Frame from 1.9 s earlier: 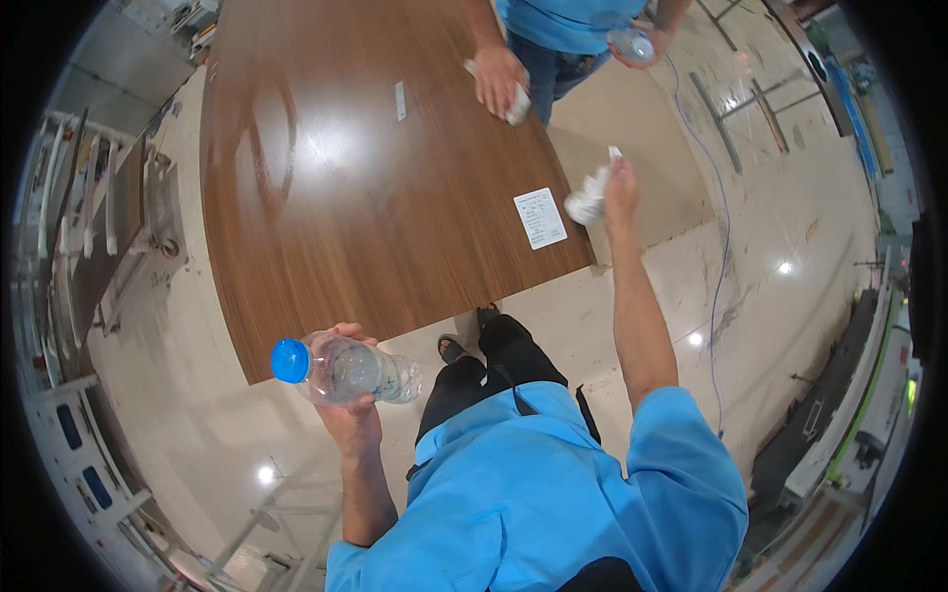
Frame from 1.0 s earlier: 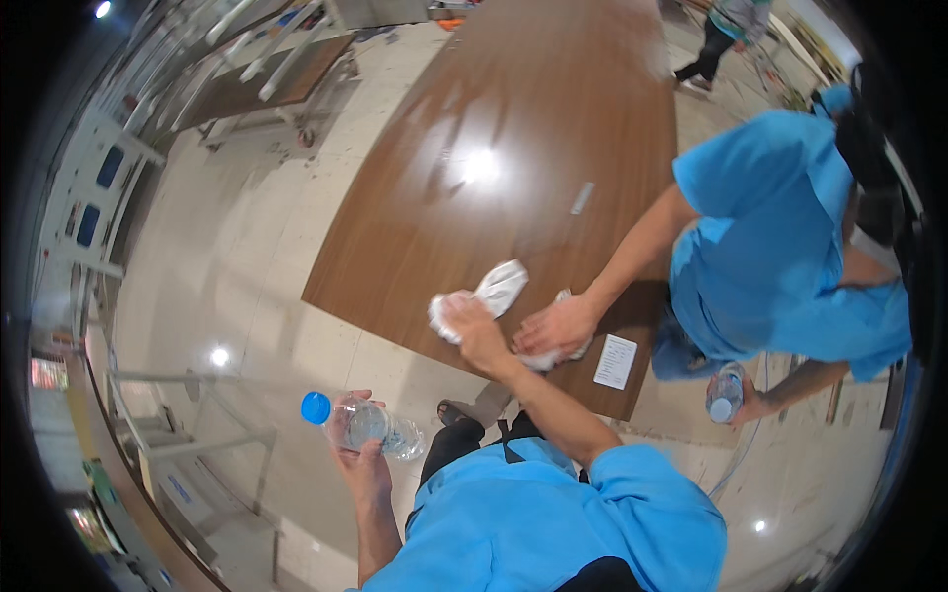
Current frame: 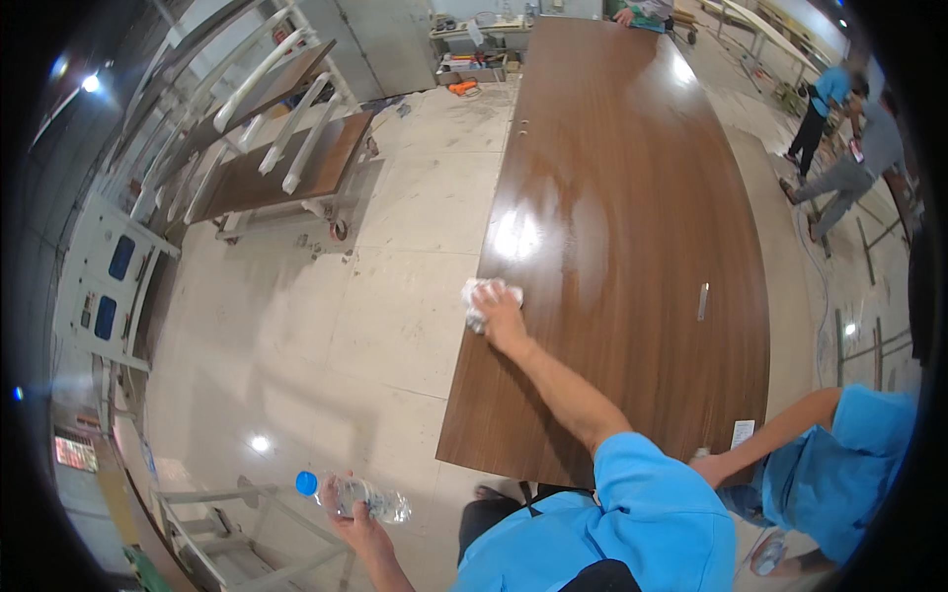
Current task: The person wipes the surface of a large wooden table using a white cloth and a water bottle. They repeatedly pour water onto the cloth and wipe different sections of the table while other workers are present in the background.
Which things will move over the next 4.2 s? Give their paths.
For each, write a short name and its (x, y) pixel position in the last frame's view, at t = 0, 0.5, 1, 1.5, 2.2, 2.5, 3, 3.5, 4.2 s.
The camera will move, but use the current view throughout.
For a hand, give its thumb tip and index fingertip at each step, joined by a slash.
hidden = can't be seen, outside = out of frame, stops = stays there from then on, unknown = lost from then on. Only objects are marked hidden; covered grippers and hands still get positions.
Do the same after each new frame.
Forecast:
clear plastic water bottle with blue cap: (357, 497) (279, 450) (268, 359) (280, 212) (351, 87) (380, 62) (426, 20) (452, 5) outside
white wiping cloth: (486, 302) (570, 331) (507, 387) (560, 200) (615, 236) (614, 211) (574, 61) (624, 92) (572, 35)
left hand: (358, 504)/(323, 478) (284, 455)/(268, 430) (269, 366)/(268, 343) (280, 211)/(284, 206) (354, 83)/(356, 85) (384, 58)/(384, 62) (432, 18)/(427, 21) (454, 1)/(456, 9) outside
right hand: (486, 322)/(474, 299) (563, 350)/(571, 321) (502, 414)/(503, 379) (552, 214)/(561, 188) (613, 231)/(628, 223) (610, 202)/(628, 201) (569, 67)/(573, 56) (620, 90)/(631, 88) (569, 40)/(572, 32)

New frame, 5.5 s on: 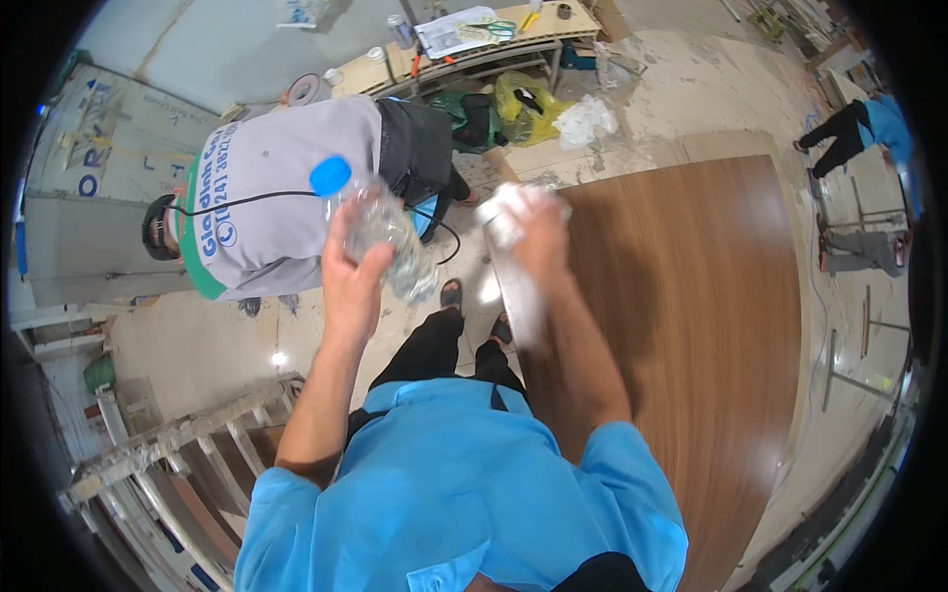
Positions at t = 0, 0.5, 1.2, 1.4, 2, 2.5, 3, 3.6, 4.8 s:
clear plastic water bottle with blue cap: (376, 229) (389, 104) (429, 115) (428, 128) (464, 142) (419, 203) (434, 205) (488, 218) outside
white wiping cloth: (517, 213) (541, 201) (570, 194) (718, 236) (592, 233) (699, 459) (608, 421) (692, 315) (649, 460)
left hand: (386, 241)/(368, 189) (386, 91)/(390, 83) (431, 121)/(439, 105) (440, 140)/(433, 112) (475, 159)/(468, 117) (402, 198)/(428, 137) (425, 205)/(458, 136) (507, 243)/(502, 178) outside
right hand: (516, 232)/(509, 204) (540, 215)/(541, 191) (567, 210)/(572, 184) (716, 248)/(722, 251) (590, 252)/(601, 223) (691, 455)/(693, 461) (589, 430)/(612, 432) (679, 322)/(705, 310) (657, 444)/(664, 461)

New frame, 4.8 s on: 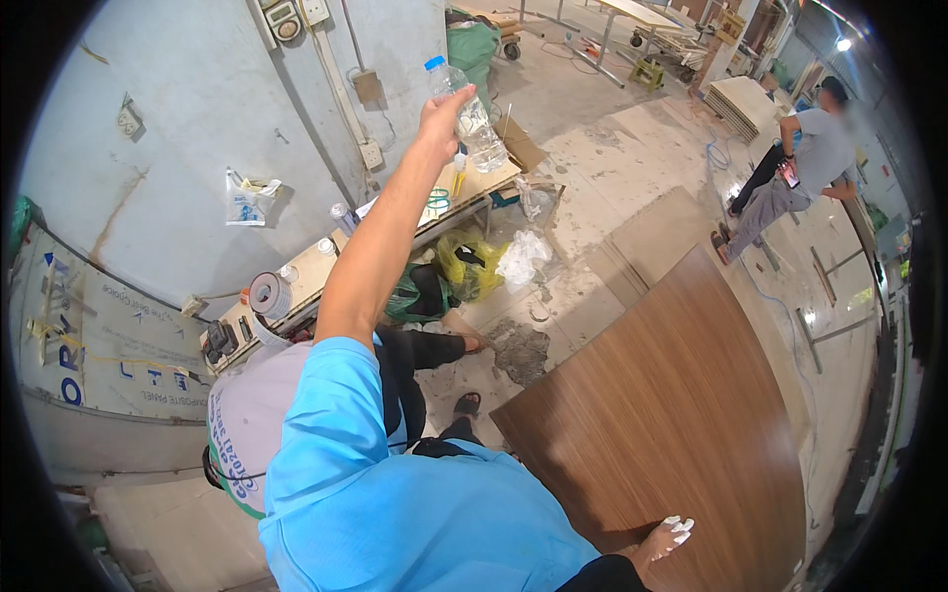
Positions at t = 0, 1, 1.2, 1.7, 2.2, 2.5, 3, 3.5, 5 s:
clear plastic water bottle with blue cap: (467, 115) (613, 422) (588, 467) (443, 435) (378, 317) (374, 303) (307, 292) (277, 283) (389, 193)
white wiping cloth: (677, 530) (707, 434) (610, 416) (664, 415) (613, 467) (590, 442) (650, 452) (670, 457) (437, 517)
left hand: (470, 87)/(464, 93) (644, 448)/(620, 389) (610, 497)/(602, 439) (454, 465)/(443, 396) (385, 309)/(375, 286) (374, 287)/(364, 271) (322, 287)/(314, 272) (284, 273)/(271, 266) (400, 181)/(389, 173)
right hand: (679, 517)/(689, 524) (698, 430)/(709, 424) (606, 417)/(618, 398) (658, 409)/(674, 399) (603, 471)/(626, 461) (582, 450)/(603, 437) (638, 454)/(661, 451) (667, 456)/(684, 455) (442, 514)/(442, 512)

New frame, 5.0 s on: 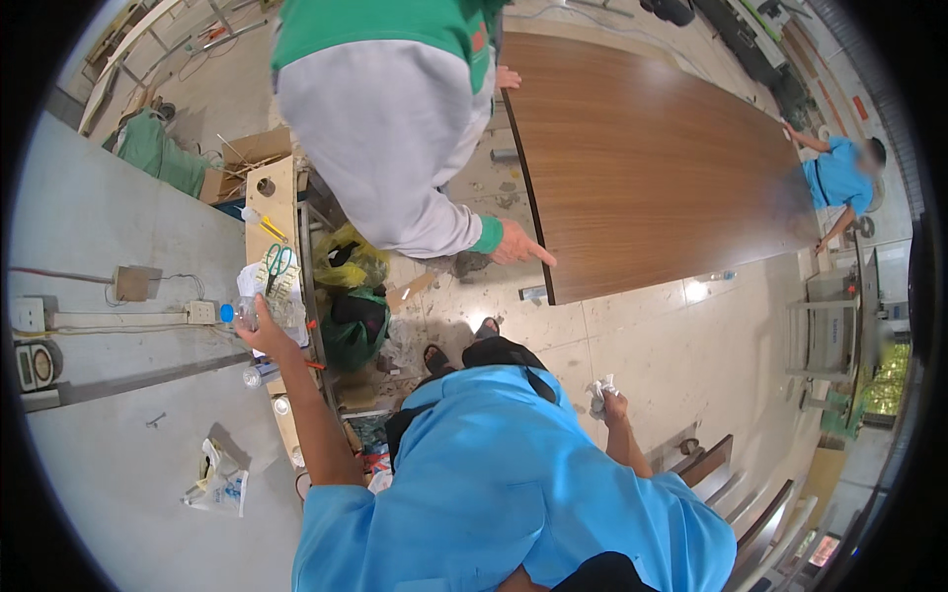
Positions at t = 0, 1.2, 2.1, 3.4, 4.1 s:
clear plastic water bottle with blue cap: (264, 315) hidden (231, 318) (217, 345) (235, 315)
white wiping cloth: (603, 394) (592, 274) (592, 201) (597, 214) (589, 169)
left hand: (256, 296)/(240, 305) (246, 261)/(234, 255) (231, 296)/(218, 290) (235, 317)/(223, 310) (224, 304)/(207, 304)
right hand: (602, 389)/(599, 387) (572, 285)/(571, 254) (566, 197)/(577, 192) (599, 199)/(603, 194) (560, 156)/(568, 148)

